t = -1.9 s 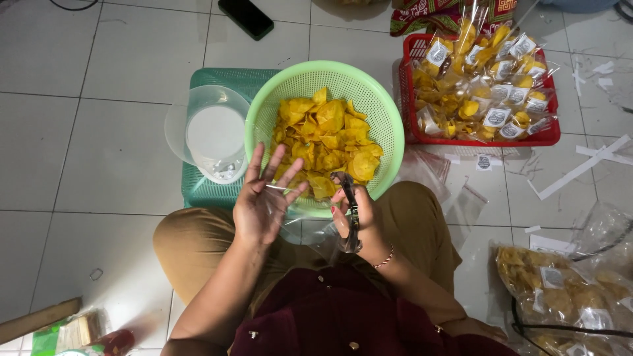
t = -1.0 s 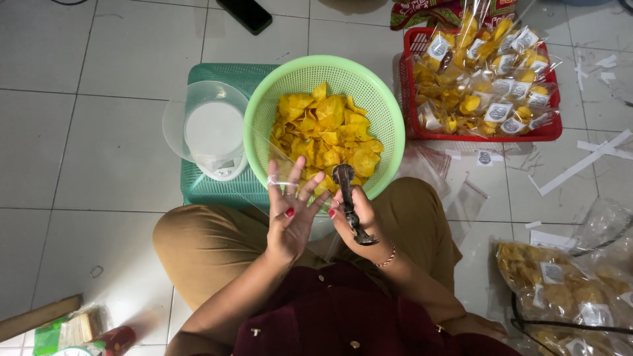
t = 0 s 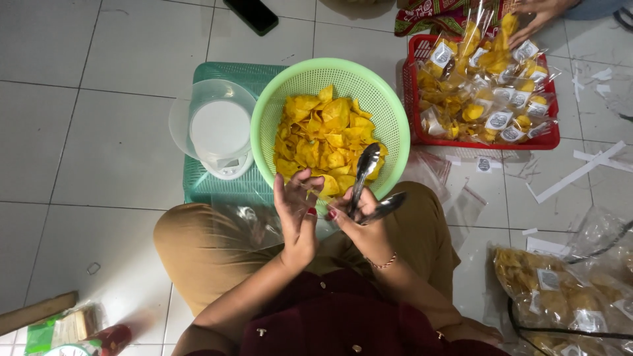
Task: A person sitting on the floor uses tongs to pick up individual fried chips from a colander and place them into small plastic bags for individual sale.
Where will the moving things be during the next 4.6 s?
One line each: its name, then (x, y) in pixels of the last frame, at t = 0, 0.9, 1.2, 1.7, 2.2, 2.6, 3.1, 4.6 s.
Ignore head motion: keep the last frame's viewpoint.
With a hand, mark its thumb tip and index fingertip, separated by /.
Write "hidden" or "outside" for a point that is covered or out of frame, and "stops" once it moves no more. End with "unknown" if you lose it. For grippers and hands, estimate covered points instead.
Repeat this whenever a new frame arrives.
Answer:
metal tongs: (366, 192) (381, 193) (377, 192) (368, 197) (357, 198) (360, 198) (351, 194) (352, 203)
small clear plastic bag: (267, 216) (307, 189) (310, 196) (295, 189) (291, 188) (282, 189) (278, 177) (259, 167)
left hand: (315, 209)/(276, 172) (316, 206)/(320, 170) (301, 193)/(311, 160) (277, 184)/(259, 145) (282, 193)/(263, 149) (277, 181)/(269, 144) (299, 194)/(282, 146) (280, 179)/(262, 147)
right hand: (330, 212)/(342, 198) (352, 204)/(354, 190) (354, 212)/(351, 199) (357, 215)/(346, 205) (349, 222)/(335, 208) (357, 211)/(342, 206) (343, 201)/(330, 197) (341, 227)/(326, 209)

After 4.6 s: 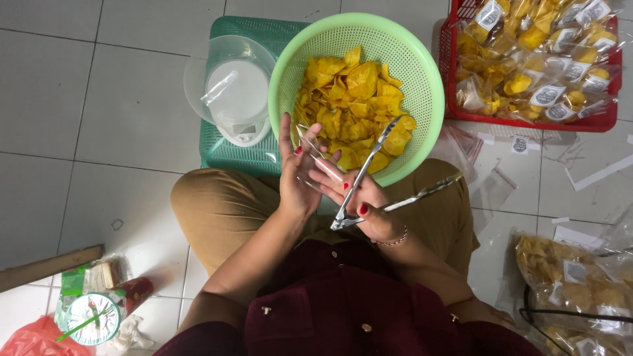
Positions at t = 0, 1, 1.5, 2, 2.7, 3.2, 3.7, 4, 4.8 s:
metal tongs: (381, 185) (429, 145) (404, 87) (388, 90) (390, 110) (413, 161) (394, 182) (399, 182) (363, 181)
small clear plastic bag: (282, 138) (281, 144) (253, 149) (245, 151) (243, 151) (254, 126) (250, 114) (253, 117) (285, 122)
large round yellow chip: (362, 81) (362, 81) (362, 81) (342, 97) (342, 108) (350, 138) (331, 153) (335, 150) (319, 147)
left hand: (303, 153)/(285, 117) (252, 126)/(266, 109) (232, 138)/(245, 121) (229, 141)/(237, 122) (224, 140)/(235, 122) (233, 123)/(240, 99) (261, 120)/(255, 86) (249, 118)/(250, 85) (285, 131)/(276, 89)
right hand: (367, 210)/(351, 189) (416, 163)/(414, 138) (396, 101)/(421, 87) (392, 99)/(396, 90) (398, 118)/(398, 111) (415, 169)/(410, 161) (394, 195)/(395, 182) (400, 196)/(402, 180) (368, 197)/(364, 189)

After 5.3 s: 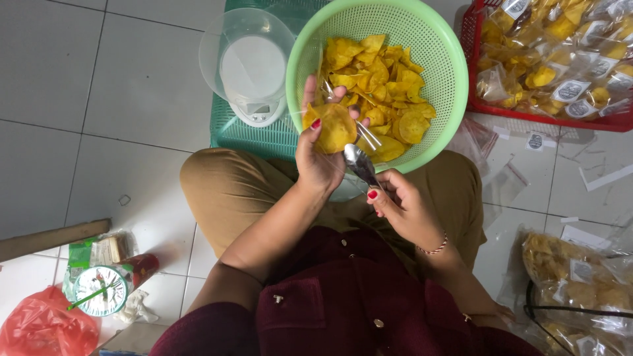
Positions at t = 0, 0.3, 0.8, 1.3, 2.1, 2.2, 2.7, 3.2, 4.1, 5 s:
metal tongs: (367, 173) (366, 173) (392, 176) (425, 158) (425, 164) (426, 164) (424, 163) (429, 162) (431, 165) (427, 167)
small clear plastic bag: (321, 114) (325, 113) (313, 109) (353, 114) (374, 136) (375, 136) (372, 124) stops
large round yellow chip: (330, 128) (330, 126) (310, 113) (356, 128) (372, 132) (372, 130) stops
left hand: (319, 124)/(312, 77) (322, 128)/(314, 82) (314, 119)/(304, 75) (357, 134)/(366, 99) (380, 161)/(380, 148) (381, 156)/(379, 149) (369, 147)/(372, 154) (373, 149)/(375, 156) (370, 153)/(376, 154) (367, 147)/(374, 153)
right hand: (372, 191)/(367, 184) (374, 191)/(367, 186) (402, 189)/(388, 187) (392, 176)/(402, 157) stops

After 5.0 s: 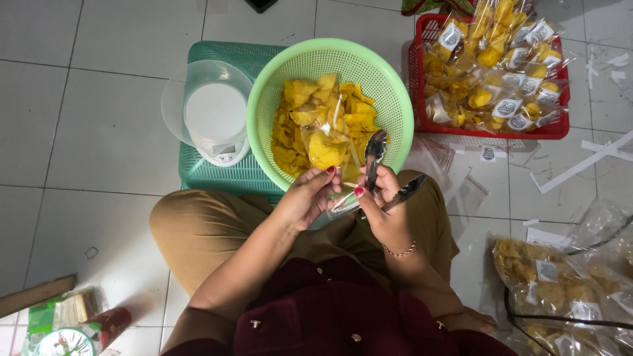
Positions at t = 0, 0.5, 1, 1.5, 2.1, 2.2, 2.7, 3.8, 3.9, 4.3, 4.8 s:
metal tongs: (383, 180) (384, 178) (384, 179) (384, 173) (372, 170) (369, 174) (375, 169) (382, 169) (381, 169) (383, 169) (395, 171)
small clear plastic bag: (328, 145) (325, 145) (323, 145) (325, 145) (334, 146) (331, 147) (341, 152) (339, 163) stops
large round yellow chip: (327, 149) (325, 146) (323, 145) (324, 147) (334, 152) (331, 153) (339, 159) stops
left hand: (330, 168)/(338, 172) (331, 165)/(339, 171) (332, 165)/(336, 168) (332, 168)/(337, 171) (333, 175)/(339, 188) (332, 172)/(340, 188) (335, 184)/(340, 201) (345, 195)/(352, 208) (347, 192)/(354, 200) (346, 181)/(345, 188) (349, 184)/(352, 186)
right hand: (356, 190)/(362, 169) (359, 189)/(363, 168) (358, 189)/(364, 168) (357, 187)/(361, 165) (351, 193)/(364, 163) (348, 196)/(361, 166) (357, 181)/(364, 160) (353, 183)/(361, 157) (360, 180)/(367, 155) (357, 182)/(368, 156) (369, 178)/(379, 158)

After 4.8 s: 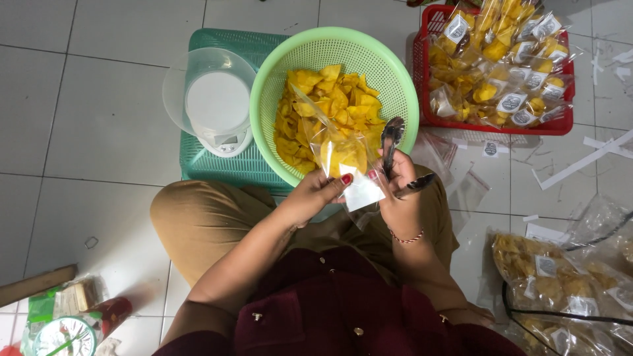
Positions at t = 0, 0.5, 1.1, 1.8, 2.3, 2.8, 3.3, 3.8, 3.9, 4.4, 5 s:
metal tongs: (397, 166) (397, 167) (394, 166) (396, 172) (387, 174) (389, 166) (410, 172) (378, 189) (373, 187) (364, 183) (354, 169)
small clear plastic bag: (343, 154) (346, 155) (345, 158) (341, 147) (326, 160) (326, 145) (295, 125) (306, 126) (310, 128) (315, 135) (326, 127)
large round yellow chip: (344, 156) (346, 156) (349, 160) (343, 145) (329, 163) (333, 148) (294, 128) (311, 130) (316, 134) (324, 141) (327, 124)
left hand: (350, 179)/(353, 180) (349, 179)/(350, 182) (353, 183)/(358, 186) (343, 164)/(344, 170) (316, 133)/(317, 126) (299, 136)/(327, 102) (280, 124)/(272, 89) (297, 126)/(286, 86) (303, 131)/(293, 89) (319, 143)/(307, 93) (339, 151)/(353, 132)
right hand: (371, 173)/(381, 152) (369, 175)/(382, 151) (365, 174)/(378, 149) (370, 170)/(380, 147) (362, 180)/(364, 153) (362, 170)/(366, 144) (431, 184)/(398, 148) (385, 211)/(386, 190) (380, 210)/(381, 188) (369, 206)/(371, 185) (359, 192)/(360, 179)

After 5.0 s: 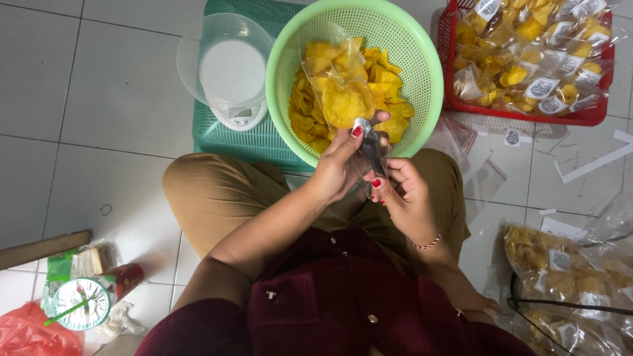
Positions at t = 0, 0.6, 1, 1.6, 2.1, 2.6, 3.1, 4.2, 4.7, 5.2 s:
metal tongs: (373, 153) (374, 149) (421, 171) (432, 108) (453, 112) (425, 134) (423, 125) (413, 126) (397, 125) (436, 129)
small clear plastic bag: (346, 107) (348, 100) (323, 98) (375, 169) (373, 147) (371, 140) (370, 147) (363, 142) (352, 169) (328, 145)
large round yellow chip: (348, 104) (349, 100) (301, 71) (381, 156) (378, 145) (369, 126) (367, 125) (364, 120) (346, 127) (300, 108)
left hand: (358, 133)/(374, 114) (351, 123)/(364, 112) (294, 82)/(325, 85) (367, 163)/(378, 171) (363, 152)/(380, 161) (365, 143)/(369, 150) (366, 151)/(366, 166) (358, 145)/(348, 165) (296, 107)/(338, 89) (270, 85)/(292, 65)
right hand: (376, 177)/(378, 164) (374, 173)/(375, 159) (412, 188)/(408, 163) (396, 128)/(415, 103) (418, 121)/(425, 100) (390, 155)/(401, 121) (385, 143)/(398, 110) (377, 141)/(388, 112) (364, 142)/(370, 114) (395, 150)/(409, 107)

